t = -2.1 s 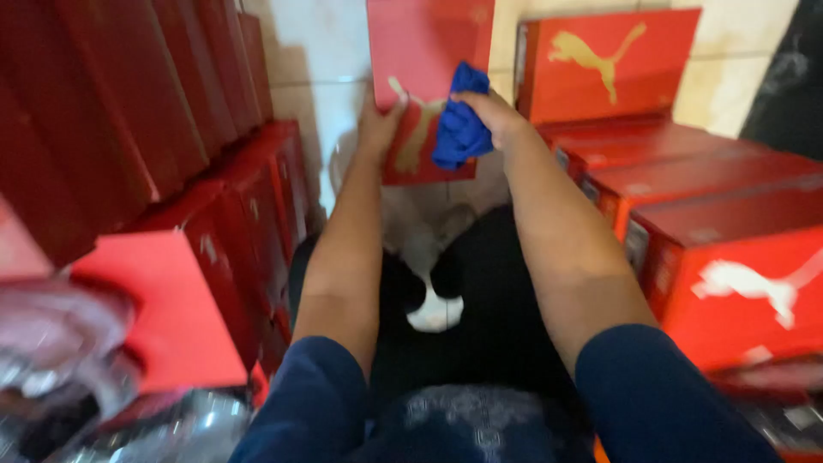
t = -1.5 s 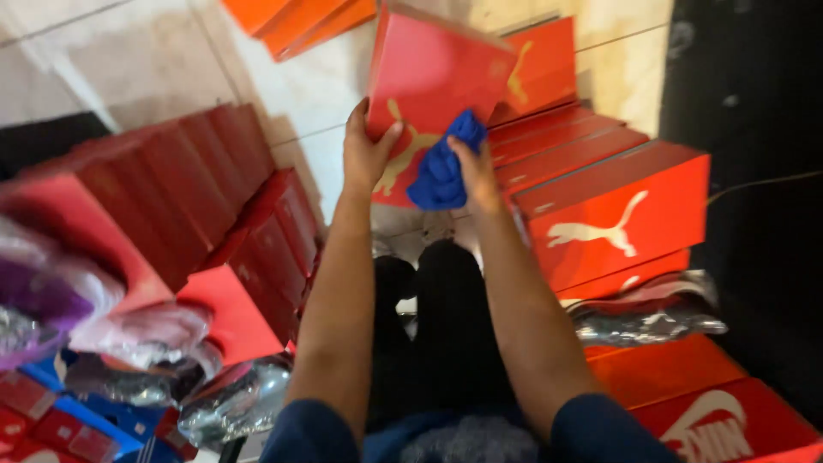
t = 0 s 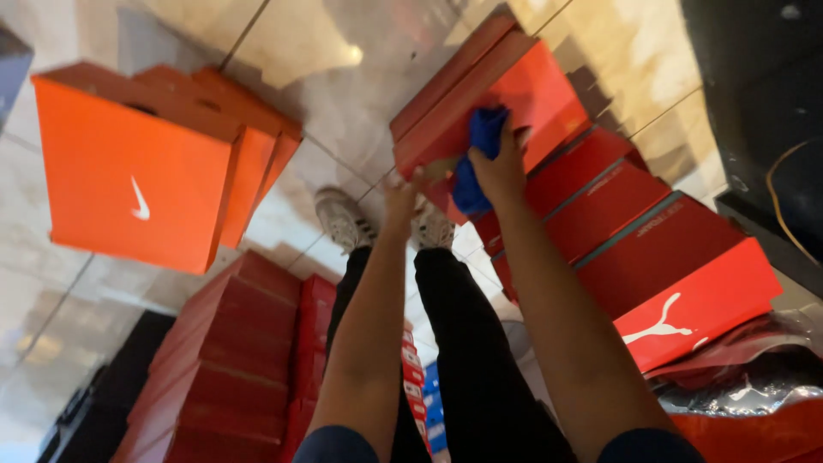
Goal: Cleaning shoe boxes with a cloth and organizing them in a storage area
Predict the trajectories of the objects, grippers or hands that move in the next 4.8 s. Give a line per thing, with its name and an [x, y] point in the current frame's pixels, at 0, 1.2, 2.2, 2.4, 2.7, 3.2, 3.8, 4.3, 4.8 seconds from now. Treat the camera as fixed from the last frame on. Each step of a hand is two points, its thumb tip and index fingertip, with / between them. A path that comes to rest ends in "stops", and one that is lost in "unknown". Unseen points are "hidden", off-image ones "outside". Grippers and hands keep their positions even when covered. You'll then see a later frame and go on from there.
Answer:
blue cleaning cloth: [478, 161] [391, 138] [245, 105] [264, 128] [235, 285] hidden outside outside outside
red Puma shoe box with gold logo: [495, 126] [496, 94] stops
orange Nike shoe box: [135, 180] [135, 180] [179, 153] [155, 193] outside outside outside outside outside
left hand: [424, 162]/[386, 173] [224, 236]/[230, 234] [181, 190]/[193, 193] [162, 242]/[178, 238] outside outside outside outside outside
right hand: [474, 143]/[506, 113] [370, 123]/[385, 100] [185, 109]/[228, 83] [205, 120]/[243, 101] [103, 295]/[190, 210] unknown

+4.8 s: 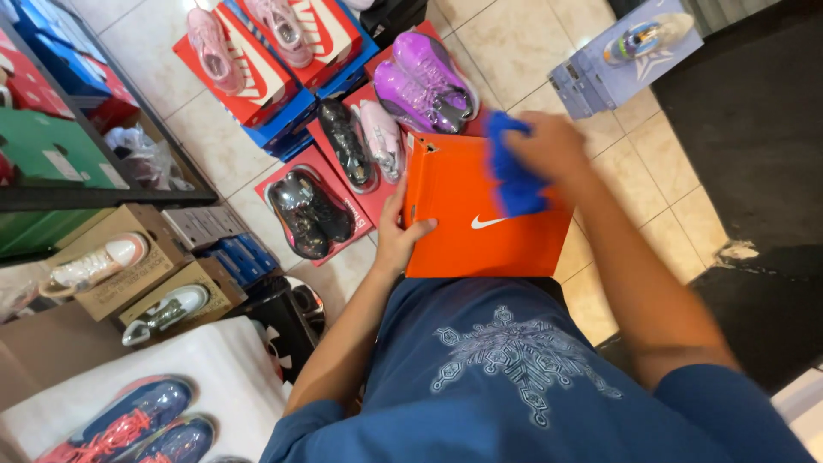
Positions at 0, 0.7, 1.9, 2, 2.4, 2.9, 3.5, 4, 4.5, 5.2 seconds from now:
blue cleaning cloth: [513, 167] [460, 211] [534, 191] [544, 197] [538, 193] [513, 168] [484, 192] [541, 231] [585, 134] [549, 87]
orange Nike shoe box: [486, 210] [464, 158] [449, 173] [453, 181] [433, 153] [466, 104] [446, 91] [508, 155] [506, 113] [454, 79]
left hand: [434, 223]/[402, 173] [416, 183]/[378, 151] [395, 201]/[384, 181] [400, 205]/[392, 185] [390, 188]/[388, 182] [408, 162]/[430, 160] [403, 149]/[419, 142] [471, 197]/[443, 198] [483, 141]/[453, 137] [448, 118]/[417, 121]
right hand: [506, 136]/[509, 131] [448, 247]/[436, 203] [529, 200]/[534, 153] [541, 177]/[550, 128] [553, 176]/[559, 148] [485, 220]/[485, 196] [476, 214]/[497, 170] [539, 172]/[562, 162] [543, 104]/[544, 65] [507, 48]/[497, 40]

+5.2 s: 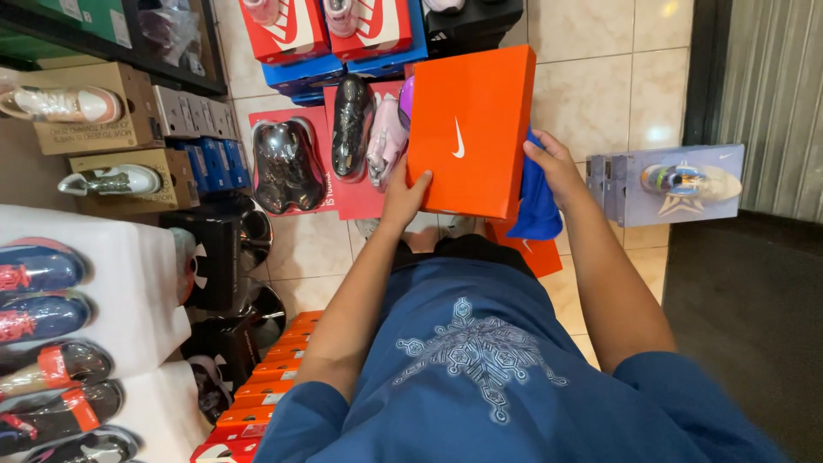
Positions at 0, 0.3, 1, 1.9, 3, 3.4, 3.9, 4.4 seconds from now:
blue cleaning cloth: [536, 199] [465, 226] [389, 124] [375, 122] [541, 203] [530, 214] [483, 274] [414, 325]
orange Nike shoe box: [468, 132] [463, 131] [420, 140] [402, 140] [468, 141] [465, 146] [481, 184] [498, 301]
left hand: [435, 169]/[411, 151] [437, 159]/[421, 124] [352, 166]/[332, 130] [343, 181]/[316, 141] [517, 179]/[498, 146] [477, 169]/[477, 151] [415, 171]/[412, 155] [465, 288]/[465, 259]
right hand: [519, 142]/[519, 127] [432, 182]/[429, 156] [382, 140]/[378, 109] [356, 163]/[346, 130] [518, 159]/[508, 152] [494, 172]/[500, 160] [497, 220]/[495, 210] [452, 313]/[459, 306]

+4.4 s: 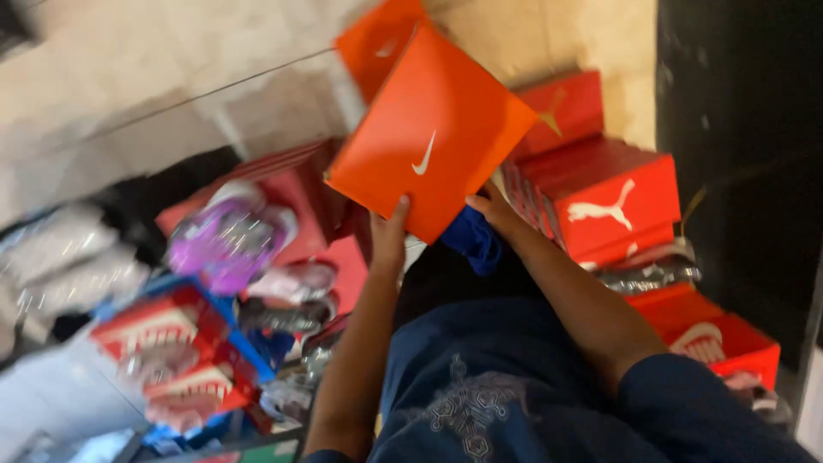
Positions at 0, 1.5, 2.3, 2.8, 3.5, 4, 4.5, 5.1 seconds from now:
blue cleaning cloth: [473, 239] [560, 147] [244, 153] [247, 221] [291, 264] [348, 143] [451, 69] [438, 66]
orange Nike shoe box: [431, 135] [540, 118] stops
orange Nike shoe box: [381, 45] [381, 45] [381, 45] [381, 45] [381, 45] [381, 45] [394, 47] [341, 37]
pair of purple shoes in plastic wrap: [231, 240] [231, 240] [227, 219] [219, 265] [243, 304] [258, 309] stops
left hand: [408, 195]/[383, 185] [438, 152]/[433, 149] [239, 246]/[255, 255] [223, 277]/[244, 291] [247, 318]/[253, 343] [294, 166]/[288, 155] [371, 77]/[357, 91] [321, 85]/[298, 93]
right hand: [453, 195]/[456, 172] [547, 114]/[553, 119] [208, 156]/[204, 156] [212, 243]/[215, 220] [267, 273]/[260, 266] [362, 113]/[365, 120] [435, 39]/[452, 30] [414, 31]/[416, 16]

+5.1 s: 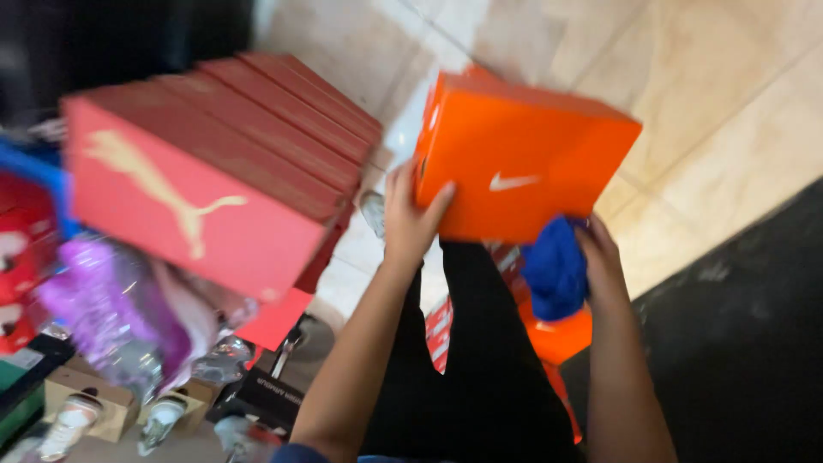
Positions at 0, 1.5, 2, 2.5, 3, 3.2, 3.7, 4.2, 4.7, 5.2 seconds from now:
blue cleaning cloth: [554, 268] outside [181, 213] [166, 289] [159, 154] [134, 202] [87, 217] [108, 226] [67, 185] [77, 216]
orange Nike shoe box: [517, 167] outside outside outside [78, 241] [94, 226] stops
left hand: [452, 188]/[418, 155] outside outside outside [135, 322]/[97, 306] [124, 279]/[86, 276] [140, 266]/[117, 263] [151, 255]/[114, 248] [141, 265]/[110, 250] [139, 270]/[103, 253]
right hand: [569, 224]/[578, 201] outside [136, 188]/[137, 178] [112, 262]/[151, 256] [164, 143]/[106, 55] [196, 245]/[124, 223] [143, 263]/[88, 239] [70, 260]/[82, 214] [104, 232]/[47, 198] [108, 263]/[63, 232]

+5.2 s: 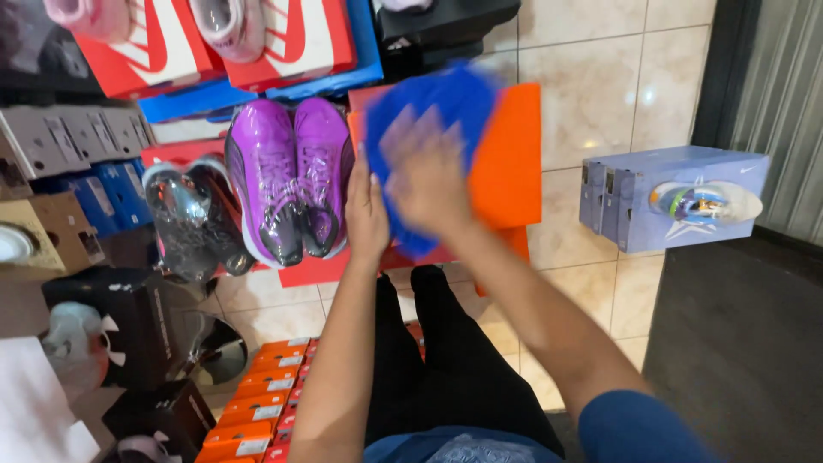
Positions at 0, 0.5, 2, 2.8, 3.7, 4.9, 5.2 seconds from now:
blue cleaning cloth: [424, 135] [441, 148] [501, 199] [472, 283] [513, 192] [337, 166] [315, 129]
orange Nike shoe box: [450, 161] [450, 161] [456, 172] [442, 161] [447, 171] [317, 180] [293, 170]
left hand: [372, 178]/[362, 144] [377, 175]/[360, 142] [438, 180]/[430, 142] [433, 168]/[413, 132] [435, 175]/[417, 139] [268, 249]/[225, 150] [252, 249]/[208, 152]
right hand: [388, 166]/[399, 129] [406, 182]/[414, 129] [488, 189]/[518, 176] [494, 264]/[482, 258] [515, 172]/[518, 173] [298, 208]/[324, 144] [273, 209]/[273, 150]

